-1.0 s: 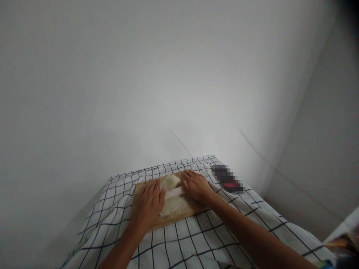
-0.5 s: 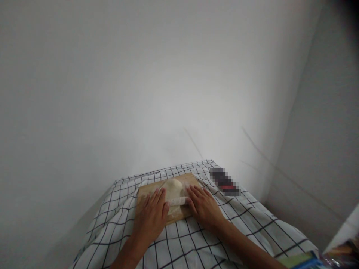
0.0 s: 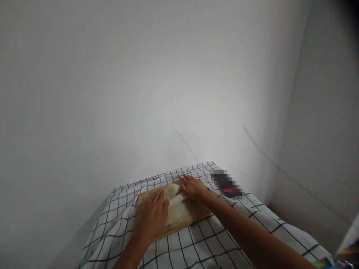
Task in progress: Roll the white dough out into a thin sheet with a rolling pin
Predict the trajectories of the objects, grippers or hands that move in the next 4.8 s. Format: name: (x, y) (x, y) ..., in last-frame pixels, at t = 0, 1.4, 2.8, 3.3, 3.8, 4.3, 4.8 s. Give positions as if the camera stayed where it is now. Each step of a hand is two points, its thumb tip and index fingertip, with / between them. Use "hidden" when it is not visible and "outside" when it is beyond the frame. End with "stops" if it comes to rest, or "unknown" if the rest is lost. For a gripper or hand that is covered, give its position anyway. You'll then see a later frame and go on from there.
pale wooden rolling pin: (176, 200) (178, 212) (178, 217) (177, 219) (172, 200) (173, 201) (175, 206)
left hand: (167, 201)/(166, 192) (173, 222)/(168, 205) (174, 236)/(170, 215) (165, 234)/(168, 218) (160, 199)/(163, 194) (159, 201)/(162, 195) (162, 210)/(164, 198)
right hand: (182, 185)/(179, 179) (188, 205)/(186, 202) (188, 216)/(188, 213) (190, 216)/(193, 217) (179, 191)/(186, 194) (181, 188)/(180, 188) (185, 194)/(183, 194)

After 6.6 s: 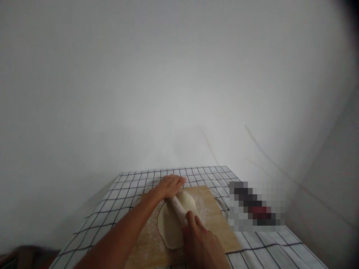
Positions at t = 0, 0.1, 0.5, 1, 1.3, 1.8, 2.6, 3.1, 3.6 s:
pale wooden rolling pin: (181, 211) (180, 212) (178, 215) (165, 216) (174, 214) (173, 214) (174, 214) (173, 214) (156, 218)
left hand: (185, 180)/(186, 185) (185, 181)/(186, 185) (181, 182)/(185, 185) (166, 187)/(171, 183) (179, 183)/(178, 182) (180, 185)/(184, 186) (180, 184)/(180, 181) (178, 187)/(181, 185) (158, 194)/(162, 186)
right hand: (188, 230)/(181, 225) (188, 231)/(182, 225) (185, 245)/(177, 231) unknown

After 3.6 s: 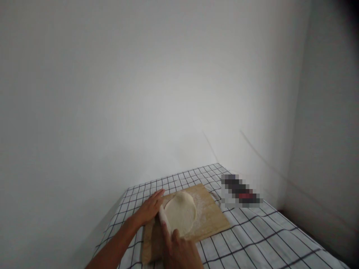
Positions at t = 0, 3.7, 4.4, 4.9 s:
pale wooden rolling pin: (164, 220) (174, 215) (181, 213) (178, 214)
left hand: (162, 199)/(165, 192) (170, 192)/(170, 189) (186, 183)/(188, 183) (181, 189)/(183, 188)

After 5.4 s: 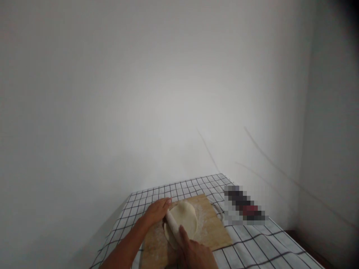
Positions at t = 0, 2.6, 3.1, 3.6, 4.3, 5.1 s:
pale wooden rolling pin: (174, 227) (206, 191) (205, 190) (199, 192) (189, 195) (194, 214)
white dough: (181, 223) (157, 211) (165, 228) (177, 224) stops
left hand: (171, 201)/(173, 200) (160, 209)/(169, 199) (169, 219)/(178, 220) (191, 198)/(193, 202) (151, 178)/(154, 175) (182, 196)/(184, 200)
right hand: (186, 254)/(179, 229) (209, 197)/(206, 197) (209, 197)/(205, 195) unknown

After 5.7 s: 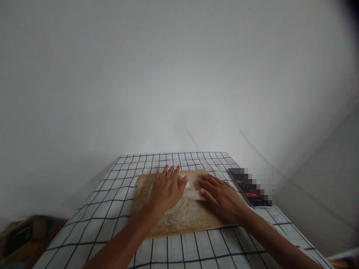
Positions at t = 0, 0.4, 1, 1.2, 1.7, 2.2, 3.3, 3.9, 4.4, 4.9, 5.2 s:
pale wooden rolling pin: (192, 194) (193, 198) (191, 187) (193, 192) (194, 195) (195, 190) (196, 189) (195, 192) (197, 187) (199, 201) (197, 205)
white dough: (168, 197) (168, 197) (168, 197) (168, 197) (168, 197) (168, 197) (168, 197) (168, 197) (168, 197) (168, 197) (171, 190)
left hand: (187, 179)/(180, 167) (184, 183)/(183, 174) (186, 174)/(178, 162) (187, 178)/(178, 165) (184, 180)/(178, 167) (187, 175)/(176, 161) (188, 174)/(178, 161) (186, 178)/(181, 165) (190, 175)/(178, 160) (189, 188)/(183, 173) (169, 192)/(173, 178)
right hand: (201, 191)/(197, 182) (198, 205)/(198, 193) (197, 192)/(195, 177) (199, 198)/(197, 182) (204, 199)/(201, 191) (205, 181)/(199, 176) (209, 180)/(202, 176) (208, 189)/(207, 187) (209, 178)/(204, 174) (215, 209)/(209, 201) (219, 215)/(214, 207)

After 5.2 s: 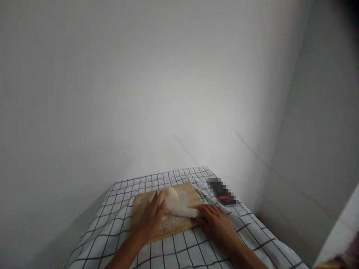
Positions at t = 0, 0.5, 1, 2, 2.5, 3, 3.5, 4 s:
pale wooden rolling pin: (184, 212) (182, 171) (187, 173) (187, 172) (188, 173) (190, 173) (193, 167) (187, 172)
white dough: (163, 203) (163, 205) (163, 204) (159, 216) (156, 211) (158, 216) (162, 208) (162, 211)
left hand: (162, 204)/(165, 193) (172, 192)/(175, 184) (170, 197)/(170, 186) (177, 190)/(175, 192) (186, 203)/(185, 194) (171, 186)/(167, 194) (174, 180)/(174, 183) (170, 200)/(173, 192)
right hand: (201, 217)/(197, 211) (185, 178)/(187, 184) (189, 179)/(192, 187) (190, 179)/(190, 186) (190, 178)/(189, 185) (192, 176)/(190, 183) (194, 175)/(192, 181) (187, 183)/(190, 187)

